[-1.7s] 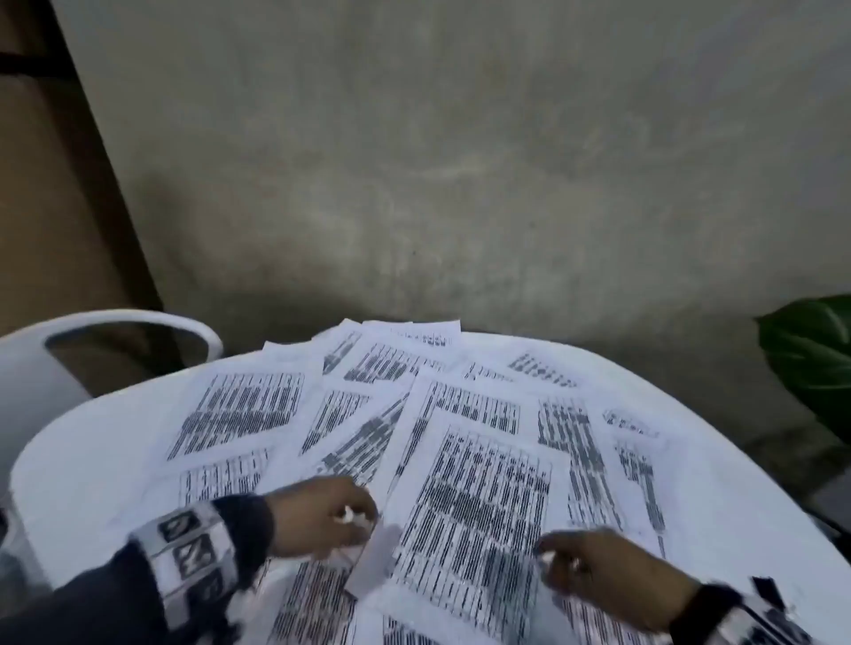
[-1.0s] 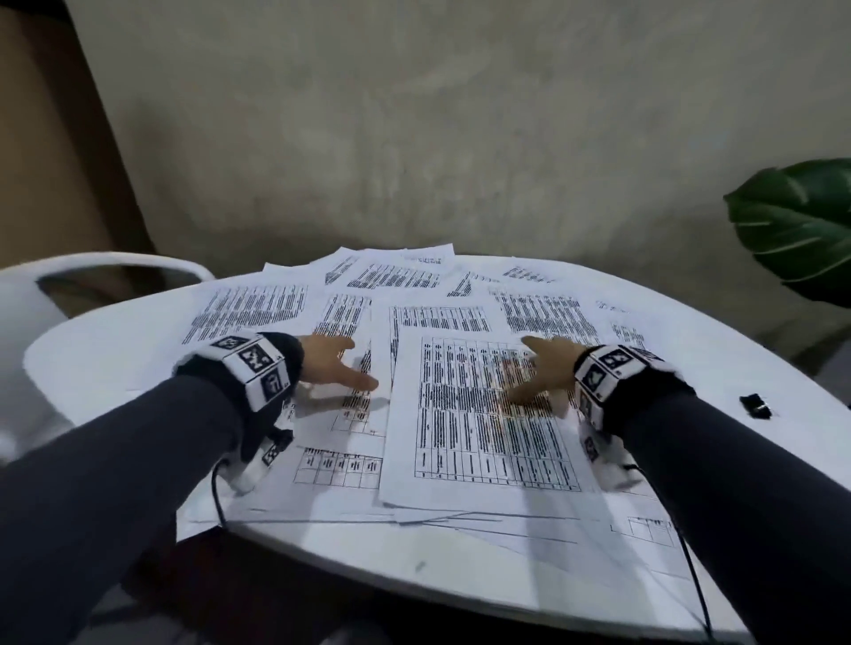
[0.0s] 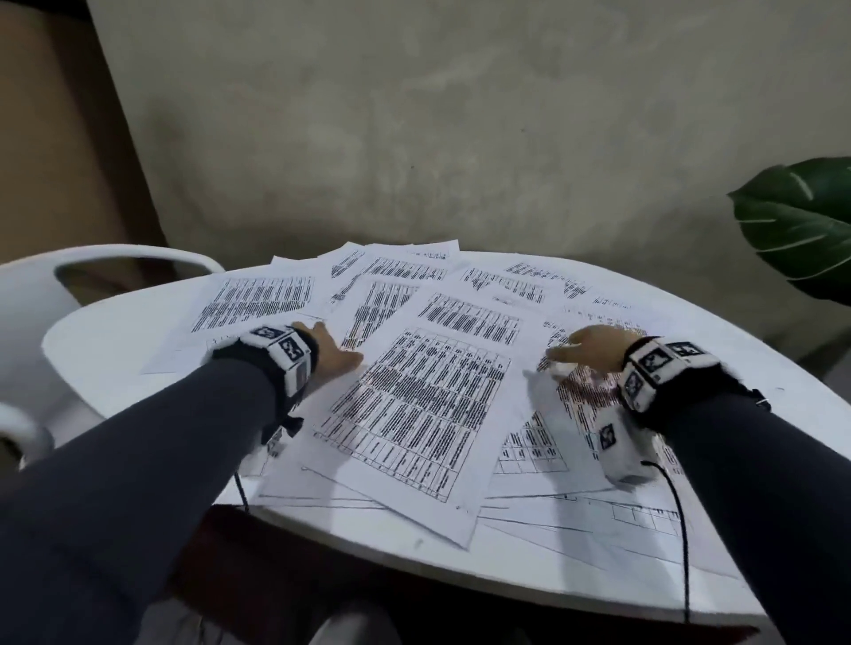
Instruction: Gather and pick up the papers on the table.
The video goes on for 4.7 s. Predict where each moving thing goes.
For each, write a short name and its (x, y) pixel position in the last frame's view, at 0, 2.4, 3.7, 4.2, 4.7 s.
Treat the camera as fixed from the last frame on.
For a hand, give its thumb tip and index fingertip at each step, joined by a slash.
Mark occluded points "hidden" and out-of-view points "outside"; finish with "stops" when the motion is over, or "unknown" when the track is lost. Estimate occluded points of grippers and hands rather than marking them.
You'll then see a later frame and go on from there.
stack of printed white papers: (423, 396) (426, 391) (417, 433) (450, 411) (453, 409)
left hand: (377, 353)/(321, 337) (337, 355)/(311, 362) unknown
right hand: (540, 357)/(566, 363) (485, 381)/(486, 368) (546, 384)/(575, 372) (512, 384)/(547, 391) (549, 381)/(558, 376)

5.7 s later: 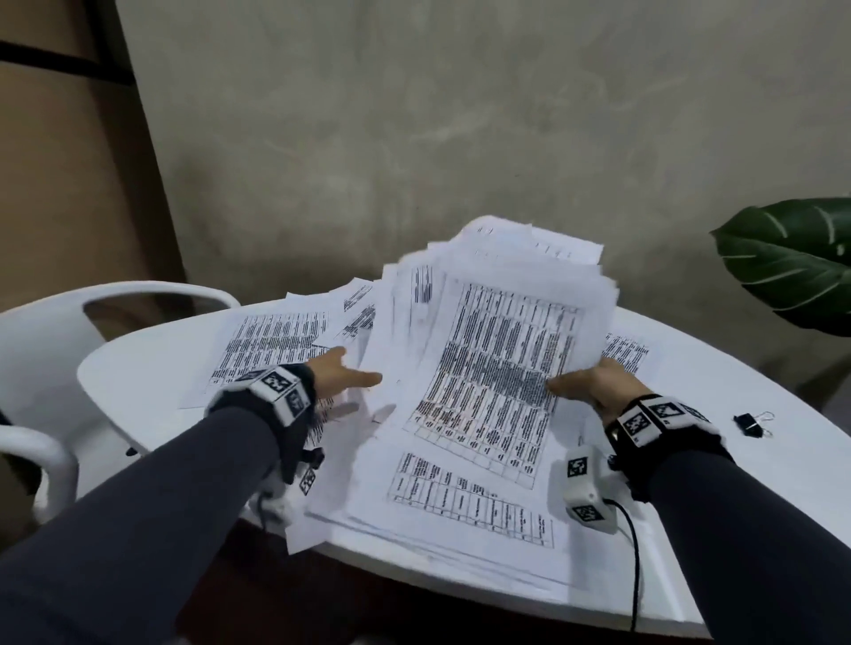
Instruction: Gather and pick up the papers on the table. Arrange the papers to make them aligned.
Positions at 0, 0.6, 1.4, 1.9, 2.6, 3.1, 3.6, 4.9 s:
stack of printed white papers: (489, 379) (484, 322) (473, 261) (475, 284) (428, 288) (426, 289) (418, 293) (388, 311)
left hand: (380, 377)/(344, 350) (424, 326)/(405, 317) (428, 257)/(392, 254) (433, 275)/(396, 263) (370, 276)/(346, 250) (371, 291)/(359, 277) (377, 293)/(360, 288) (325, 299)/(293, 288)
right hand: (537, 383)/(548, 378) (554, 339)/(553, 316) (536, 235)/(567, 246) (540, 223)/(539, 239) (503, 271)/(508, 263) (537, 202)/(540, 167) (288, 185)/(296, 170) (480, 95)/(495, 119)

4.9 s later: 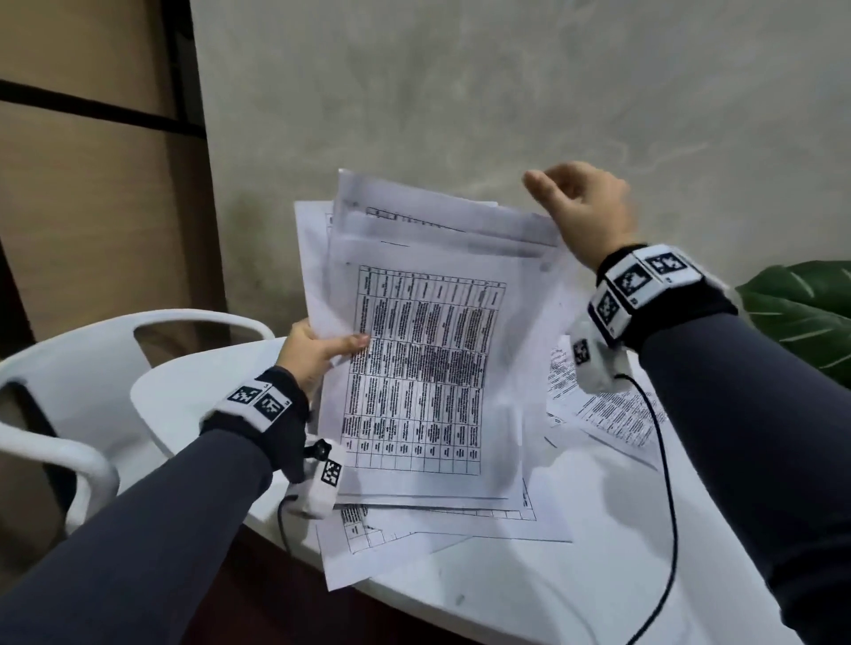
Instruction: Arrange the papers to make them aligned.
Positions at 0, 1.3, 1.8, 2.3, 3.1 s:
stack of printed white papers: (425, 352) (449, 344) (458, 350) (327, 456) (383, 474)
left hand: (369, 338)/(340, 327) (418, 318)/(394, 291) (427, 342)/(405, 327) (272, 441)/(247, 437) (327, 441)/(296, 446)
right hand: (522, 171)/(532, 188) (532, 292)/(530, 290) (502, 330)/(507, 332) (488, 447)/(520, 455) (468, 457)/(495, 459)

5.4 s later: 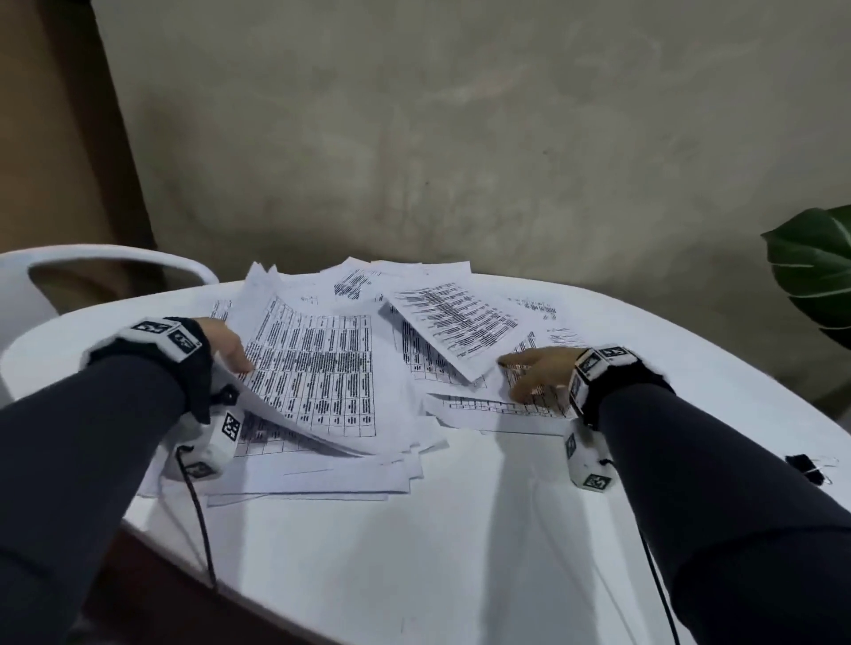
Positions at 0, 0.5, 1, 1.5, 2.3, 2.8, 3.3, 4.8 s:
stack of printed white papers: (316, 379) (329, 383) (328, 390) (337, 389) (224, 383) (237, 404) (243, 403) (279, 418)
left hand: (249, 350)/(225, 347) (266, 359)/(247, 343) (280, 397)/(254, 376) (280, 396)/(244, 394) (135, 384)/(158, 376) (140, 420)/(141, 415) (145, 423)/(158, 411) (220, 420)/(236, 411)
right hand: (515, 394)/(516, 362) (469, 367)/(497, 349) (515, 357)/(528, 341) (491, 232)/(496, 232) (441, 332)/(480, 336) (412, 374)/(419, 361) (346, 391)/(373, 387) (335, 435)/(374, 379)

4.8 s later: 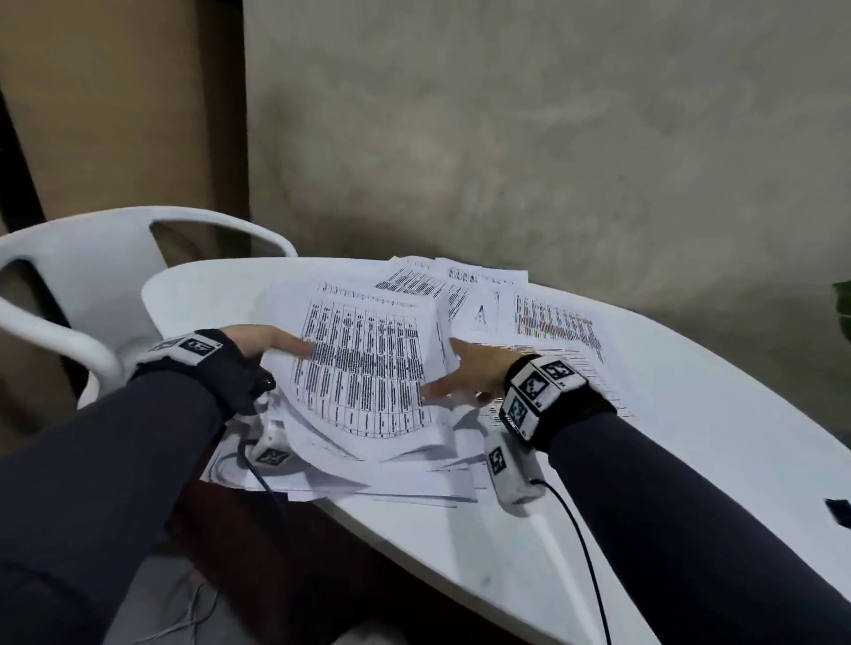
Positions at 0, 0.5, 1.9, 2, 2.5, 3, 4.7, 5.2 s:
stack of printed white papers: (362, 372) (363, 375) (400, 347) (402, 349) (402, 348) (404, 349) hidden hidden
left hand: (325, 362)/(326, 361) (302, 378)/(286, 365) (352, 341)/(346, 333) (350, 343)/(348, 333) (351, 340)/(350, 331) (361, 346)/(344, 340) unknown
right hand: (409, 394)/(439, 358) (557, 439)/(550, 380) (552, 369)/(571, 372) (554, 377)/(566, 376) (567, 340)/(579, 334) (503, 296)/(502, 290) unknown

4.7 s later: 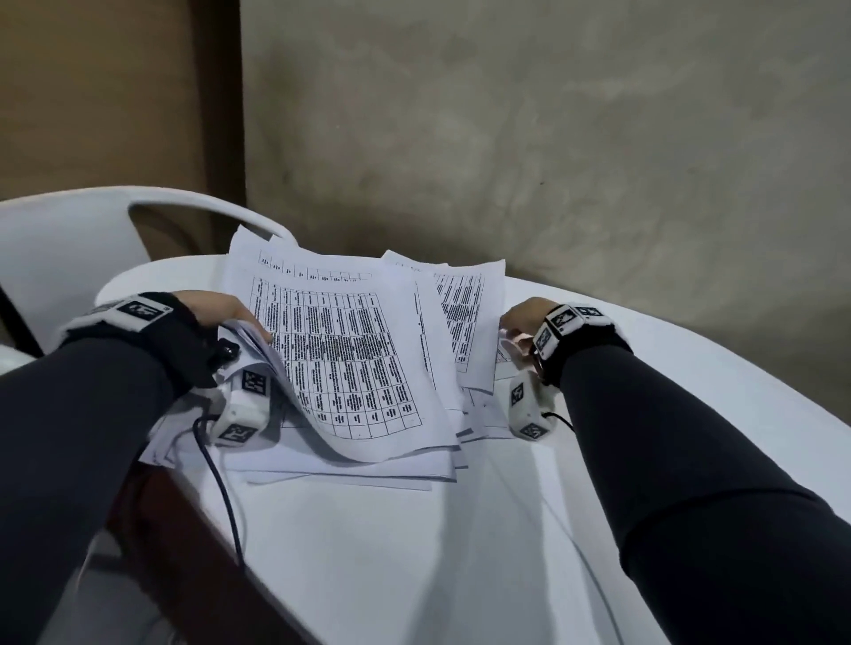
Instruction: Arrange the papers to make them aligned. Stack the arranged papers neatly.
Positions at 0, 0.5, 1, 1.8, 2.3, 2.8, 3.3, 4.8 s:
stack of printed white papers: hidden hidden (353, 391) (470, 489) (464, 486) (754, 255) (702, 375) (710, 445)

